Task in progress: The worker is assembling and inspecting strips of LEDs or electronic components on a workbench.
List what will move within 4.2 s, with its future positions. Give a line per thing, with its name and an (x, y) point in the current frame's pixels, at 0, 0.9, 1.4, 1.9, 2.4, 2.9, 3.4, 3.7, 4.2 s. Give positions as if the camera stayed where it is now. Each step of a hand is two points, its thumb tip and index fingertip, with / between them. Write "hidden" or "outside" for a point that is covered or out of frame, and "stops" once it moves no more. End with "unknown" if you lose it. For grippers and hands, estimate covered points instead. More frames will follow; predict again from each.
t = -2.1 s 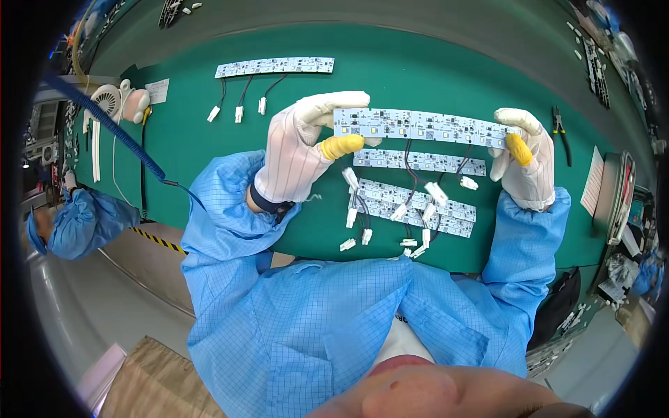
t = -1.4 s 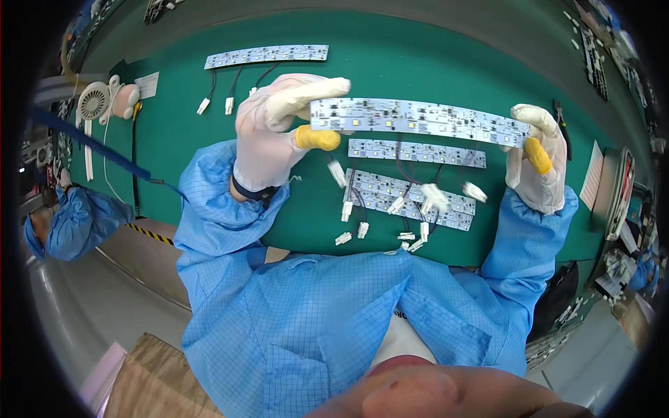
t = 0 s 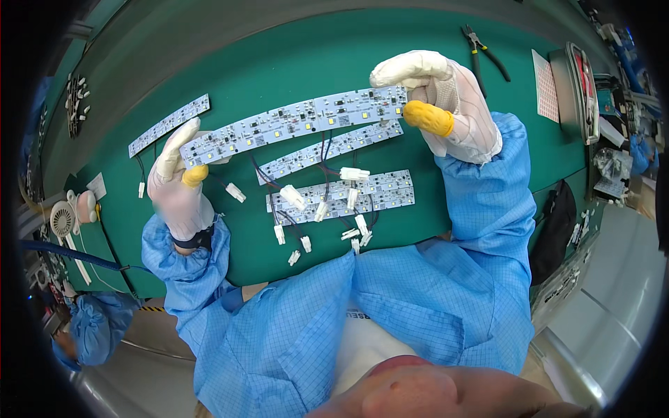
white LED circuit strip with wired connectors: (293, 120) (298, 138) (308, 143) (308, 147) (307, 150) (306, 152) (303, 132) (306, 138) (308, 145)
left hand: (203, 170)/(193, 123) (195, 168)/(199, 151) (211, 165)/(210, 152) (221, 166)/(215, 151) (205, 165)/(208, 154) (207, 168)/(208, 153) (209, 174)/(202, 148) (210, 176)/(203, 153) (214, 169)/(211, 149)
right hand: (432, 118)/(379, 72) (386, 129)/(381, 86) (393, 131)/(385, 104) (376, 127)/(372, 103) (386, 147)/(376, 114) (386, 153)/(374, 117) (384, 131)/(389, 87) (382, 119)/(387, 98) (386, 125)/(387, 110)

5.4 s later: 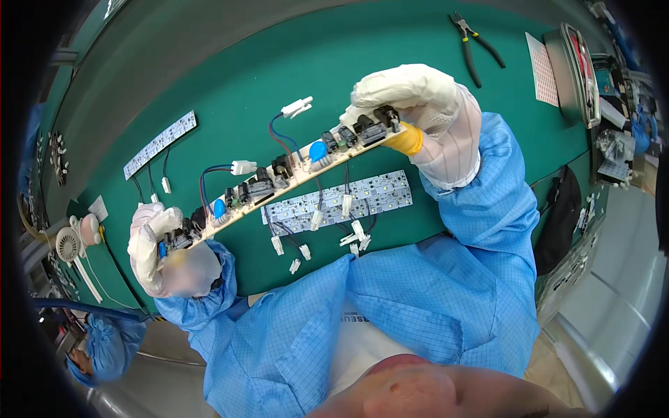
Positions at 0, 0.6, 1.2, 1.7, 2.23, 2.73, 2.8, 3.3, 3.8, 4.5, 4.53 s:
white LED circuit strip with wired connectors: (280, 180) (278, 173) (273, 138) (281, 137) (263, 145) (259, 149) (258, 149) (272, 144) (279, 132) (256, 144) (254, 143)
left hand: (184, 248)/(142, 221) (177, 243)/(140, 208) (203, 195)/(191, 163) (215, 192)/(206, 163) (218, 204)/(199, 153) (216, 207)/(199, 159) (214, 206)/(196, 158) (195, 197)/(182, 149) (191, 185)/(180, 140) (198, 188)/(180, 141) (198, 191)/(180, 142)
right hand: (370, 142)/(354, 90) (373, 140)/(357, 86) (382, 89)/(378, 61) (393, 101)/(389, 67) (377, 73)/(368, 48) (409, 81)/(378, 51) (414, 85)/(378, 56) (404, 109)/(377, 68) (429, 124)/(363, 70) (405, 110)/(361, 65) (409, 107)/(363, 63)

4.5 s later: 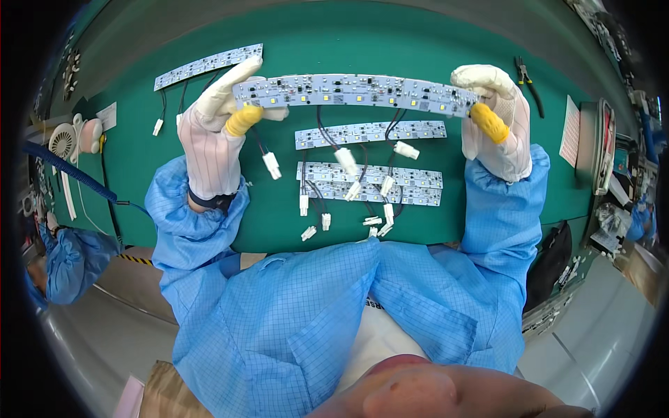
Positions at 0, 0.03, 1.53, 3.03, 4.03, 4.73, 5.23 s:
white LED circuit strip with wired connectors: (358, 90) (357, 89) (363, 82) (217, 46) stops
white LED circuit strip with wired connectors: hidden hidden hidden hidden (381, 43) (368, 94) (362, 90)
left hand: (268, 109)/(257, 59) (267, 112)/(257, 60) (243, 80)/(262, 64) (276, 103)/(283, 81) (291, 89)/(298, 65) (293, 133)/(291, 76) (279, 139)/(272, 86)
right hand: (494, 119)/(459, 70) (499, 118)/(461, 69) (501, 102)/(453, 82) outside (457, 63)/(453, 32) (480, 76)/(470, 59) (496, 88)/(466, 57)

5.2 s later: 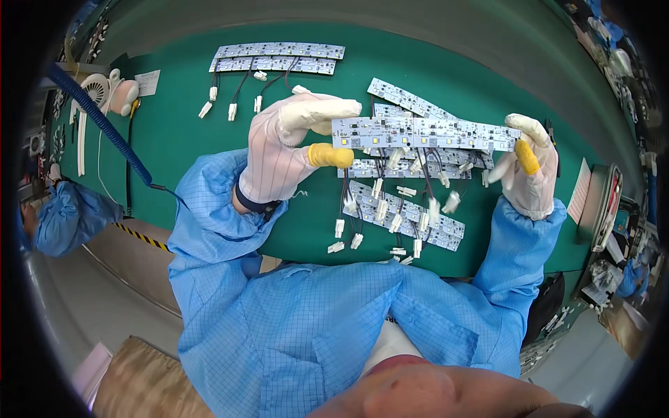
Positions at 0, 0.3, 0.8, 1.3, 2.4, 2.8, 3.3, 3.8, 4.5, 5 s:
white LED circuit strip with wired connectors: (426, 133) (426, 131) (426, 134) (422, 131) (419, 133) (415, 124) (419, 122) (413, 119) (415, 116) (405, 120)
left hand: (347, 161)/(345, 107) (346, 156)/(347, 104) (332, 141)/(332, 94) (315, 124)/(313, 86) (328, 147)/(326, 93) (331, 108)/(323, 70) (335, 124)/(335, 78) (330, 123)/(331, 79) (318, 96)/(324, 76) (313, 94)/(326, 68)
right hand: (530, 152)/(508, 117) (539, 167)/(513, 120) (538, 169)/(508, 129) (540, 180)/(504, 126) (533, 166)/(504, 122) (523, 175)/(501, 127) (540, 178)/(502, 116) (529, 170)/(493, 115) (533, 162)/(489, 130) (507, 164)/(482, 114)

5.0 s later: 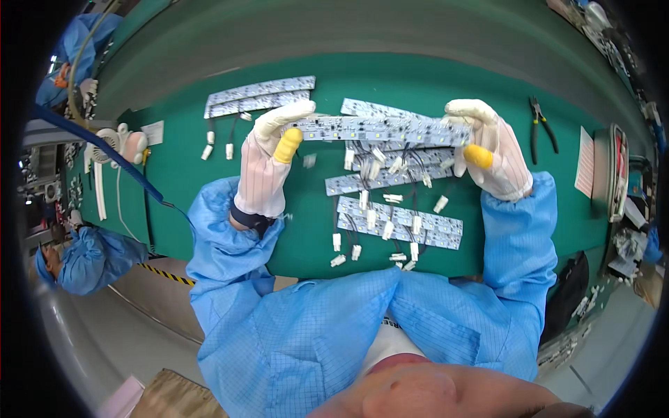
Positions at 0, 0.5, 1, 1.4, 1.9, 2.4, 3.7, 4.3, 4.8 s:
white LED circuit strip with wired connectors: (376, 130) (267, 74) stops
white LED circuit strip with wired connectors: (399, 114) (403, 117) (398, 150) (394, 130) (395, 139) (393, 138) (387, 133) (388, 128) (391, 125)
left hand: (285, 124)/(295, 99) (224, 84)/(214, 61) (340, 184)/(332, 122) (335, 173)/(327, 127) (329, 174)/(324, 130) (304, 157)/(302, 114) (311, 142)/(303, 102) (306, 134)/(303, 100) (304, 160)/(312, 121)
right hand: (477, 148)/(451, 107) (458, 133)/(450, 111) (472, 148)/(459, 131) (501, 114)/(477, 87) (502, 131)/(476, 105) (507, 151)/(471, 112) (514, 158)/(466, 114) (511, 153)/(465, 110) (502, 144)/(459, 104)

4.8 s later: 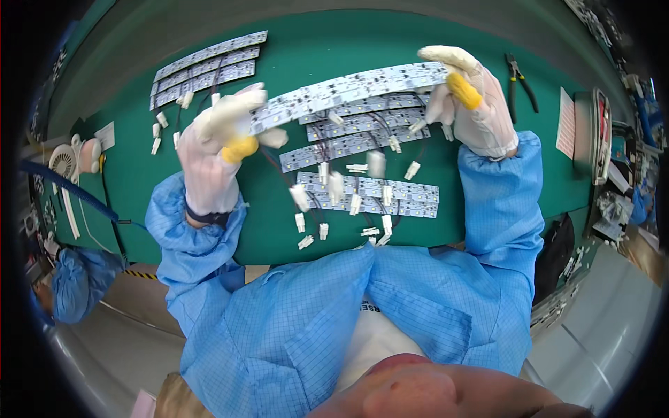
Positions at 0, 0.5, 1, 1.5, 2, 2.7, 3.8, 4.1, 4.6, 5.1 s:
white LED circuit strip with wired connectors: (347, 89) (354, 99) (350, 92) (203, 47) (208, 42) stops
white LED circuit strip with wired connectors: (364, 106) (364, 106) (364, 106) (364, 106) (371, 99) (351, 92) (352, 99) (350, 96) (343, 111) (350, 117)
black and yellow cutting pliers: (517, 78) (517, 78) (517, 78) (517, 78) (517, 78) (517, 78) (517, 78) (517, 78) (503, 78) (405, 107)
left hand: (247, 141)/(255, 96) (234, 108)/(238, 87) (229, 103)/(258, 83) (143, 64)/(151, 53) (250, 115)/(247, 64) (286, 145)/(273, 95) (253, 129)/(245, 81) (253, 124)/(249, 88) (309, 175)/(296, 130) (320, 191)/(309, 150)
right hand: (481, 102)/(427, 60) (490, 108)/(436, 87) (477, 97)/(433, 70) (454, 91)/(431, 41) (433, 98)/(434, 80) (486, 86)/(450, 35) (478, 111)/(438, 70) (472, 104)/(442, 68) (500, 94)/(513, 70) (413, 127)/(415, 91)

